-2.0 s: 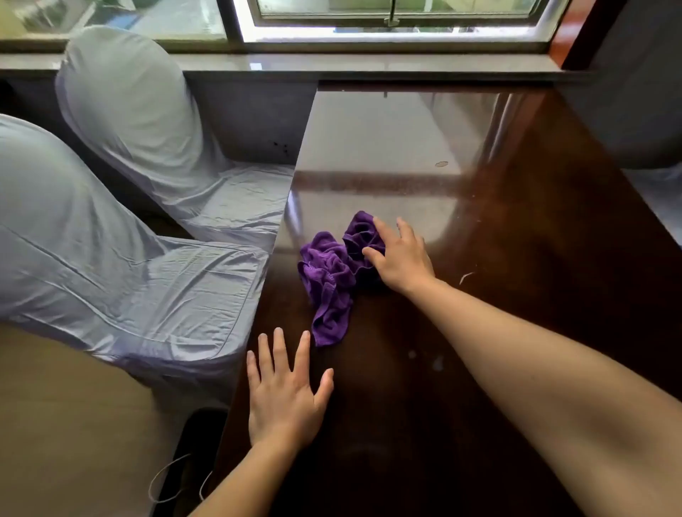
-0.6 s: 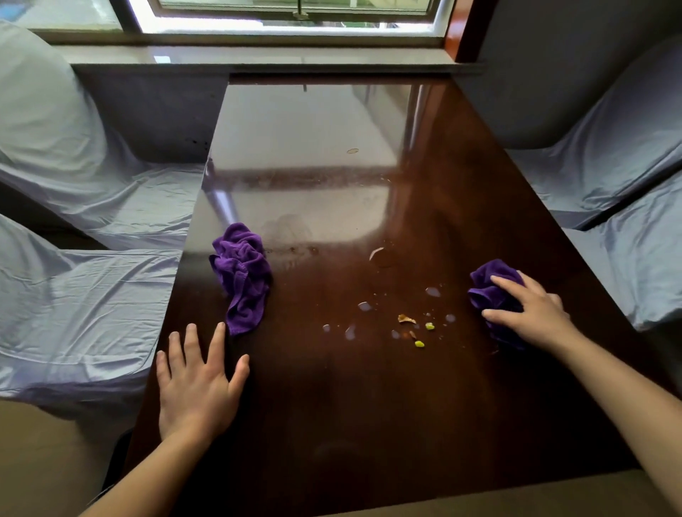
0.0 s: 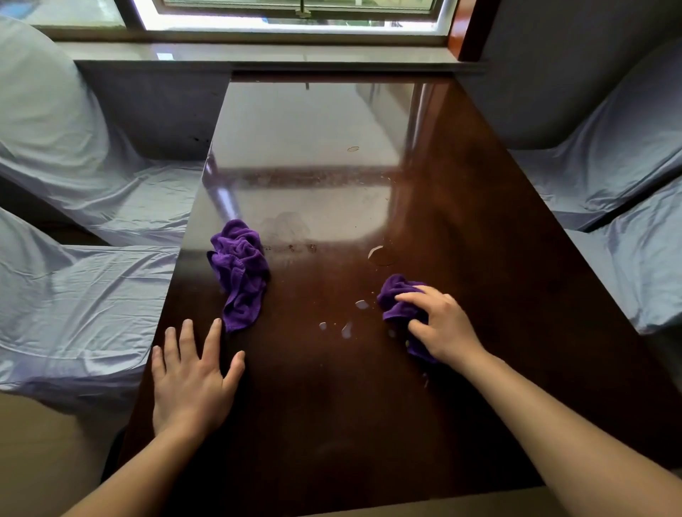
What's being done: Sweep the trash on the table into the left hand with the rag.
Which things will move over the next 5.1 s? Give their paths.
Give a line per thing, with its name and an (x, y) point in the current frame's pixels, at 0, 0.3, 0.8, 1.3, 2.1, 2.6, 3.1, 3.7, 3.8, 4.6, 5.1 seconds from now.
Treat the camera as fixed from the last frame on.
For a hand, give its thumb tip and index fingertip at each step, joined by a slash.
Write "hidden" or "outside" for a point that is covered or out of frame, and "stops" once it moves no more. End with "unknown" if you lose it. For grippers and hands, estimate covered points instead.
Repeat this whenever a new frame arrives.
dark purple rag: (405, 309) (459, 304) (360, 326) (388, 295) (382, 310) (354, 313) (321, 348) (323, 371) (281, 381) (252, 401) (286, 409)
left hand: (239, 353)/(213, 320) (238, 352)/(212, 319) (238, 352)/(211, 319) (237, 352)/(212, 319) (237, 352)/(212, 320) (237, 352)/(213, 320) (226, 353)/(211, 324) (224, 354)/(213, 323) (220, 354)/(212, 326) (103, 409)/(124, 386) (101, 411)/(134, 392)
right hand: (413, 323)/(397, 298) (459, 312)/(457, 279) (365, 348)/(363, 307) (391, 309)/(381, 279) (393, 342)/(379, 305) (355, 313)/(341, 283) (351, 359)/(331, 328) (319, 412)/(323, 368) (280, 419)/(283, 373) (244, 439)/(252, 390) (278, 409)/(288, 377)

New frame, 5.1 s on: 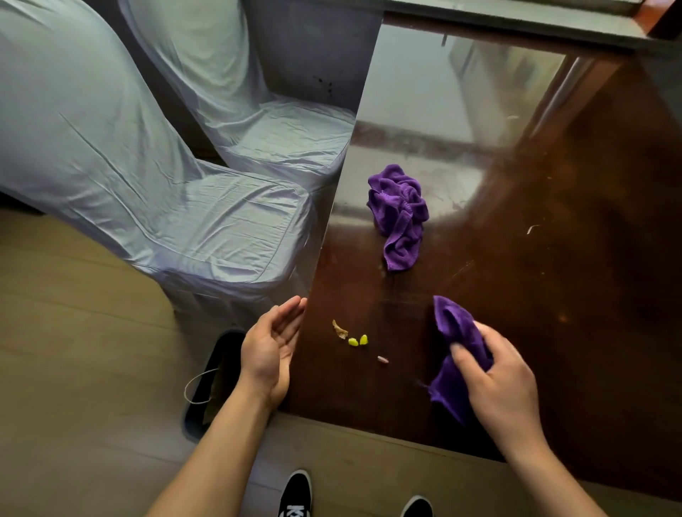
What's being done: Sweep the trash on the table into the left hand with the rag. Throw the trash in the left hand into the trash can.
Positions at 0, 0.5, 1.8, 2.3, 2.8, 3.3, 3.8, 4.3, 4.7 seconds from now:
dark purple rag: (454, 354) (348, 337) (330, 336) (300, 333) (287, 322) (290, 323) (290, 323) (387, 321) (537, 337)
small food scraps: (353, 339) (342, 330) (304, 344) (229, 376) (219, 381) hidden hidden hidden hidden
left hand: (278, 308)/(300, 300) (277, 310)/(302, 301) (258, 325)/(280, 311) (176, 359)/(198, 342) (166, 363)/(188, 352) (173, 345)/(190, 339) (178, 332)/(191, 326) (264, 269)/(279, 264) (425, 266)/(432, 252)
right hand: (447, 352)/(458, 326) (346, 321)/(354, 298) (322, 321)/(321, 303) (287, 338)/(290, 303) (275, 335)/(277, 300) (276, 334)/(278, 302) (278, 331)/(280, 301) (384, 342)/(389, 313) (537, 360)/(550, 328)

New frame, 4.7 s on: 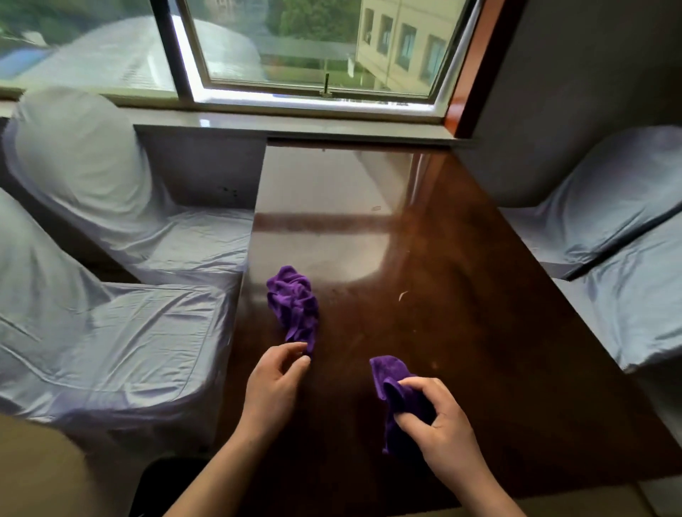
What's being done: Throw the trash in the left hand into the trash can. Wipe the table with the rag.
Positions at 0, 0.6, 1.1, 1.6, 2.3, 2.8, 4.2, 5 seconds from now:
dark purple rag: (396, 397) (381, 313) (329, 270) (335, 284) stops
purple rag: (293, 306) (293, 306) (293, 306) (286, 284) (370, 347) (420, 341) (435, 297) (442, 304)
left hand: (307, 360)/(311, 347) (320, 353)/(300, 323) (309, 349)/(298, 323) (283, 342)/(274, 329) (306, 350)/(289, 335) (359, 345)/(348, 319) stops
right hand: (395, 417)/(394, 391) (382, 324)/(378, 306) (328, 283)/(326, 266) (274, 319)/(275, 287) (367, 376)/(361, 348) (421, 352)/(420, 333) (438, 281)/(437, 276) (439, 293)/(435, 286)

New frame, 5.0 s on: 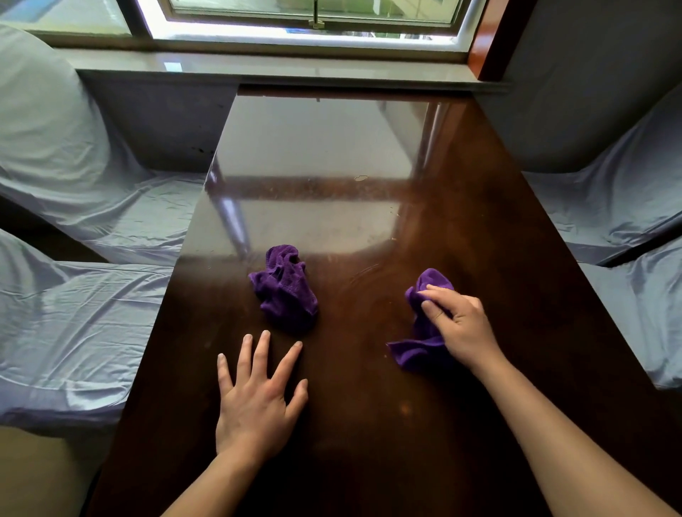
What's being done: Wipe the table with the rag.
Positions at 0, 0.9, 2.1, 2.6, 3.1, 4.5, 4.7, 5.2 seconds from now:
purple rag: (426, 320) (367, 277) (335, 411) (386, 271) (380, 250) (391, 340) (334, 424) (448, 383)
right hand: (423, 306)/(418, 295) (352, 289)/(349, 272) (347, 433)/(335, 416) (375, 277)/(388, 250) (381, 246)/(377, 247) (370, 370)/(373, 354) (341, 450)/(333, 439) (435, 423)/(437, 395)

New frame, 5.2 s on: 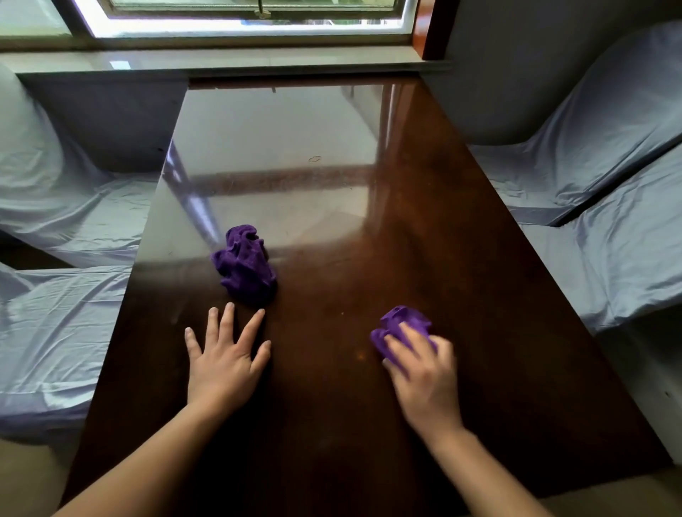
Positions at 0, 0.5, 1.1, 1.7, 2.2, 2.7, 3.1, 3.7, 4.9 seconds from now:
purple rag: (400, 330) (311, 348) (180, 349) (156, 305) (166, 349) (206, 259) (187, 238) (114, 308) (354, 223)
left hand: (266, 341)/(257, 307) (182, 408)/(179, 370) (148, 410)/(147, 387) (154, 410)/(150, 374) (156, 411)/(150, 378) (160, 412)/(153, 376) (159, 413)/(152, 375) (159, 413)/(151, 382) (256, 311)/(236, 283)
right hand: (388, 365)/(389, 340) (322, 370)/(317, 345) (188, 358)/(184, 340) (157, 308)/(161, 291) (160, 381)/(168, 364) (216, 234)/(221, 230) (170, 272)/(183, 234) (120, 345)/(126, 326) (348, 233)/(355, 219)

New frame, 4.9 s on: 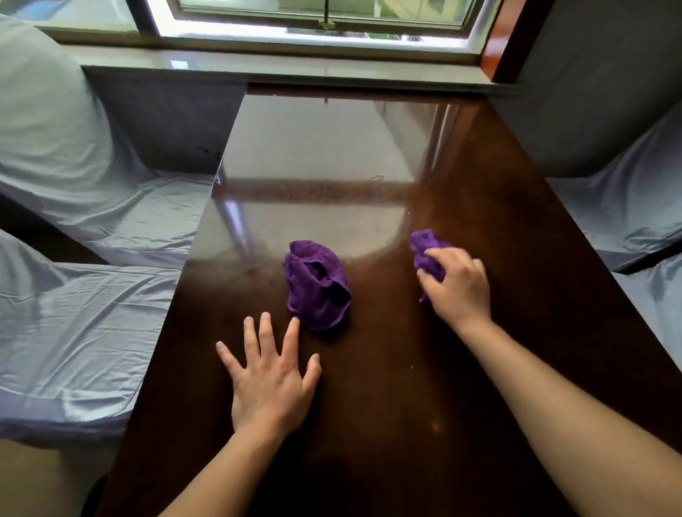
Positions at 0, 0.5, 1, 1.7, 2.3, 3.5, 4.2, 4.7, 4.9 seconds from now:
purple rag: (428, 258) (379, 258) (398, 329) (414, 322) (365, 283) (616, 403) (363, 486) (159, 457) (238, 347)
left hand: (314, 354)/(291, 315) (314, 355)/(291, 318) (314, 357)/(292, 320) (319, 370)/(312, 342) (314, 367)/(310, 341) (321, 364)/(309, 323) outside/(189, 461) outside/(133, 456) (166, 465)/(158, 411)
right hand: (422, 269)/(429, 253) (381, 288)/(378, 273) (397, 376)/(395, 353) (421, 309)/(415, 296) (363, 300)/(361, 281) (605, 433)/(618, 404) outside/(350, 497) outside/(162, 487) (238, 374)/(247, 340)

